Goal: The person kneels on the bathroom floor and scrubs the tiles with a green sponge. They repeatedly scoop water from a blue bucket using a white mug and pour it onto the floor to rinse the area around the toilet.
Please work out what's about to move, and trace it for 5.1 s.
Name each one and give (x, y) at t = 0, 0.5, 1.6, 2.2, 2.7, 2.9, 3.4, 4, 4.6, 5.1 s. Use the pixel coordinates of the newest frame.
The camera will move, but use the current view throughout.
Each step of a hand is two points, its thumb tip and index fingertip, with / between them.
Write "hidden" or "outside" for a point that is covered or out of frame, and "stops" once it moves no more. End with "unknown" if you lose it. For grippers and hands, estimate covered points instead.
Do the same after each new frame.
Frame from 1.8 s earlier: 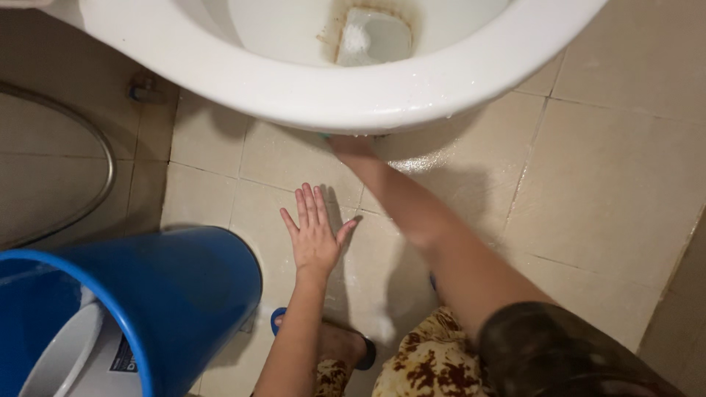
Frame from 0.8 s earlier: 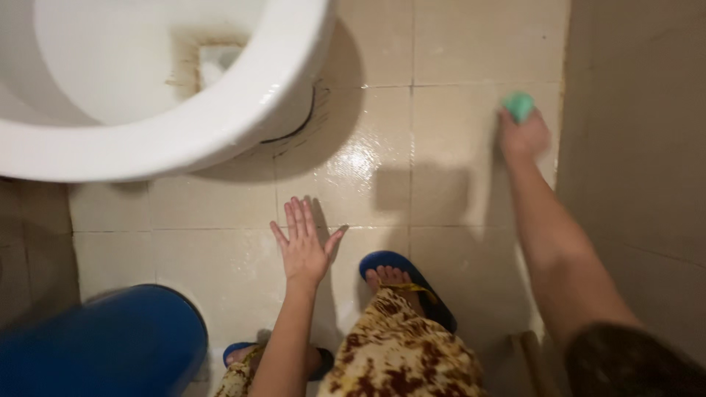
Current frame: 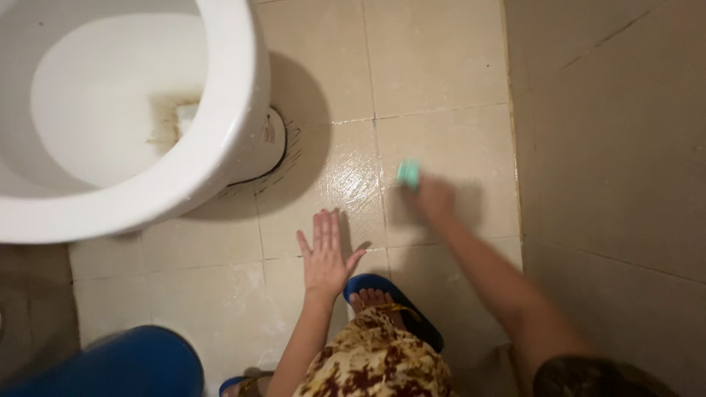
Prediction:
green scrub brush: (409, 174) (488, 139) (334, 201) (315, 107) (470, 98) (368, 152) (371, 195) (473, 153) (454, 120) (477, 154)
left hand: (365, 251)/(334, 215) (363, 244)/(332, 204) (343, 214)/(310, 175) (337, 223)/(307, 185) (334, 224)/(307, 183) (354, 207)/(324, 166) (363, 203)/(332, 159) (381, 205)/(351, 159) (391, 211)/(368, 165) (368, 170)/(348, 131)
right hand: (404, 189)/(417, 186) (474, 148)/(492, 150) (348, 195)/(357, 183) (326, 118)/(329, 112) (457, 111)/(466, 112) (381, 156)/(393, 139) (377, 190)/(384, 177) (458, 158)/(477, 162) (442, 129)/(459, 129) (464, 161)/(482, 166)

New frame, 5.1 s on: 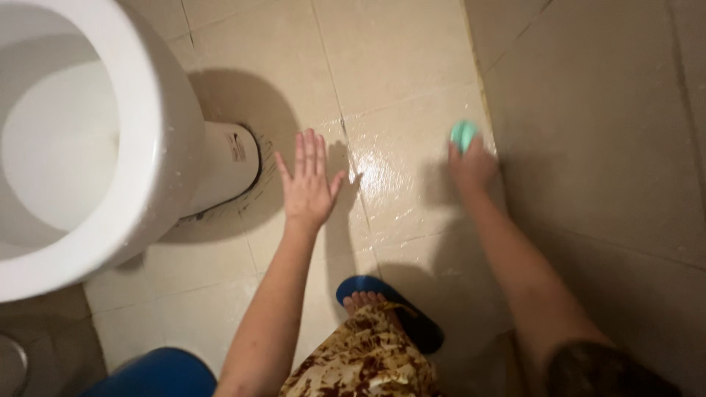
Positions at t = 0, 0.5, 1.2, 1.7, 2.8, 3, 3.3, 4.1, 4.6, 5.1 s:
green scrub brush: (463, 136) (383, 205) (407, 159) (316, 137) (453, 186) (451, 111) (397, 217) (390, 171) (380, 230) (383, 188)
left hand: (345, 172)/(320, 136) (339, 66)/(309, 6) (330, 122)/(306, 83) (315, 151)/(294, 114) (337, 145)/(320, 104) (348, 138)/(334, 96) (354, 138)/(339, 93) (329, 137)/(310, 95) (327, 130)/(305, 88) (340, 127)/(319, 82)
right hand: (450, 145)/(470, 147) (382, 216)/(387, 199) (407, 173)/(418, 160) (330, 149)/(336, 139) (441, 195)/(454, 190) (436, 120)/(454, 121) (393, 229)/(409, 208) (384, 188)/(398, 176) (379, 244)/(380, 221) (381, 198)/(392, 191)

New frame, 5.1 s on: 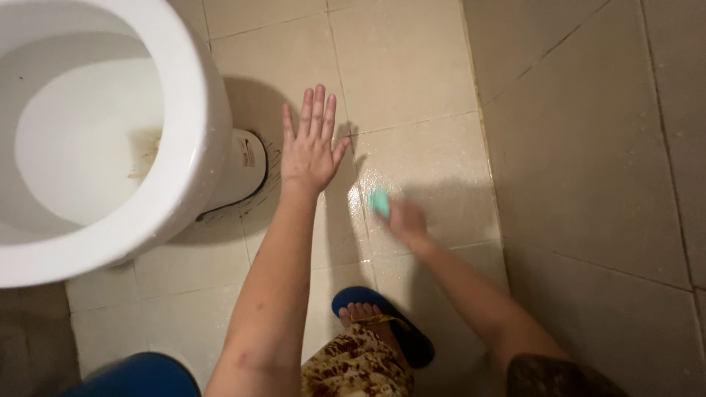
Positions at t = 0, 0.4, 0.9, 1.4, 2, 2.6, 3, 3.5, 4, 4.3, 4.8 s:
green scrub brush: (379, 202) (474, 139) (490, 198) (329, 223) (349, 170) (422, 125) (268, 228) (311, 236) (162, 270) (175, 249) (232, 277)
left hand: (347, 138)/(331, 95) (347, 146)/(334, 102) (369, 135)/(356, 90) (333, 241)/(314, 201) (281, 270)/(249, 242) (203, 295)/(157, 282) (202, 287)/(153, 274) outside outside outside outside
right hand: (378, 211)/(388, 205) (461, 148)/(477, 148) (476, 206)/(492, 209) (330, 223)/(342, 210) (342, 182)/(359, 174) (410, 135)/(422, 137) (270, 240)/(280, 220) (311, 249)/(323, 230) (177, 284)/(178, 253) (193, 258)/(183, 236) (238, 286)/(240, 279)

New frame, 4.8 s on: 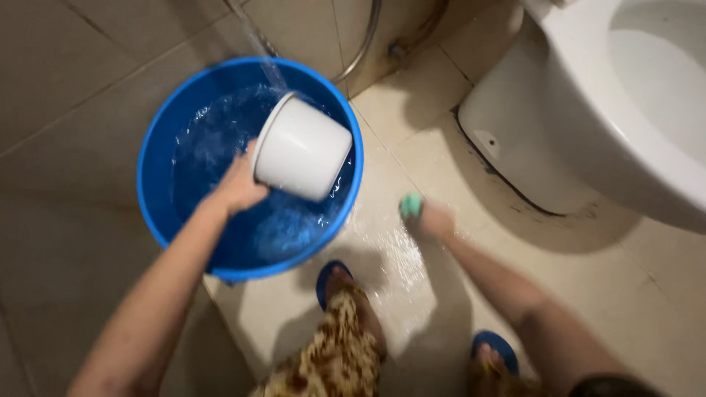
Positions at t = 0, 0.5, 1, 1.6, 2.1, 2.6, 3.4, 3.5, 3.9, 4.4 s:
green scrub brush: (411, 206) (392, 221) (417, 214) (404, 229) (399, 231) (409, 228) (453, 207) (479, 205) (435, 212) (445, 194)
white plastic dipper mug: (301, 149) (263, 129) (228, 116) (237, 119) (276, 140) (326, 77) (386, 99) (387, 102) (390, 106) (400, 95)
left hand: (273, 186)/(274, 151) (246, 161)/(257, 169) (220, 161)/(177, 120) (280, 150)/(284, 157) (282, 164)/(277, 180) (336, 137)/(333, 152) (394, 157)/(367, 152) (393, 159)/(365, 153) (392, 164)/(370, 157) (399, 157)/(382, 152)
right hand: (408, 216)/(410, 213) (391, 220)/(402, 218) (412, 221)/(426, 219) (400, 241)/(413, 234) (392, 238)/(409, 232) (403, 237)/(417, 229) (443, 211)/(457, 216) (464, 205)/(474, 212) (425, 221)/(449, 208) (439, 207)/(449, 207)

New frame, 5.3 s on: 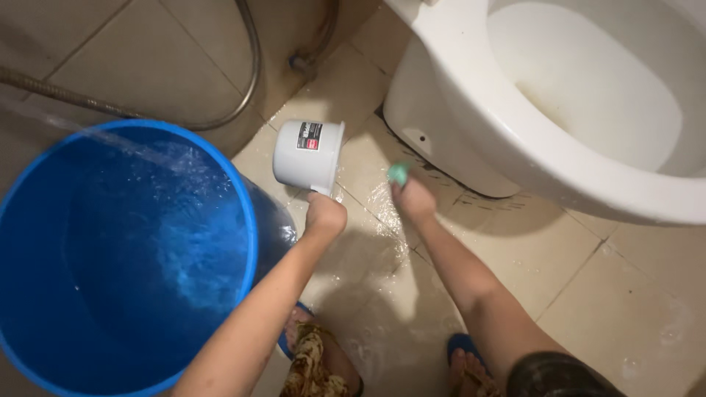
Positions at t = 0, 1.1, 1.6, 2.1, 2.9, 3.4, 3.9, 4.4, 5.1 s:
green scrub brush: (398, 174) (365, 235) (413, 272) (399, 280) (579, 232) (612, 300) (631, 322) (569, 345) (635, 346)
white plastic dipper mug: (308, 156) (315, 127) (319, 131) (335, 183) (403, 246) (467, 254) (482, 265) (475, 282) (479, 267)
left hand: (334, 202)/(316, 199) (338, 171)/(324, 175) (336, 176)/(322, 179) (340, 240)/(328, 234) (402, 298)/(385, 283) (453, 304)/(439, 284) (463, 310)/(450, 292) (451, 322)/(441, 300) (451, 308)/(439, 294)
right hand: (393, 183)/(397, 190) (376, 250)/(383, 244) (422, 286)/(423, 273) (404, 289)/(418, 273) (552, 237)/(561, 242) (597, 301)/(615, 312) (615, 318)/(631, 332) (557, 348)/(568, 360) (618, 337)/(636, 357)

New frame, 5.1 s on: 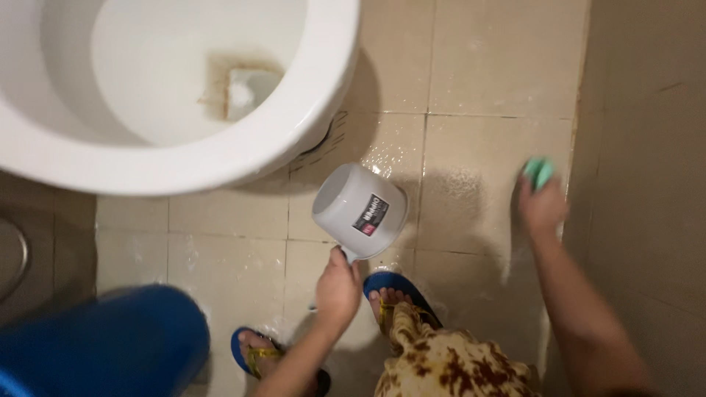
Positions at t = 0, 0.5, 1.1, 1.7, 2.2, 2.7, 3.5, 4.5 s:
green scrub brush: (538, 173) (304, 222) (307, 183) (309, 240) (313, 269) (300, 189) (232, 239) (204, 161)
white plastic dipper mug: (359, 211) (189, 272) outside (58, 370) outside (192, 322) (261, 290) (264, 284)
left hand: (355, 262)/(341, 257) (209, 318)/(195, 332) outside (78, 387)/outside outside (200, 365)/(220, 383) (280, 307)/(291, 313) (285, 300)/(296, 304)
right hand: (522, 176)/(546, 181) (308, 234)/(316, 215) (307, 196)/(319, 182) (298, 252)/(317, 237) (317, 281)/(327, 266) (303, 205)/(314, 192) (227, 232)/(238, 229) (212, 176)/(223, 170)

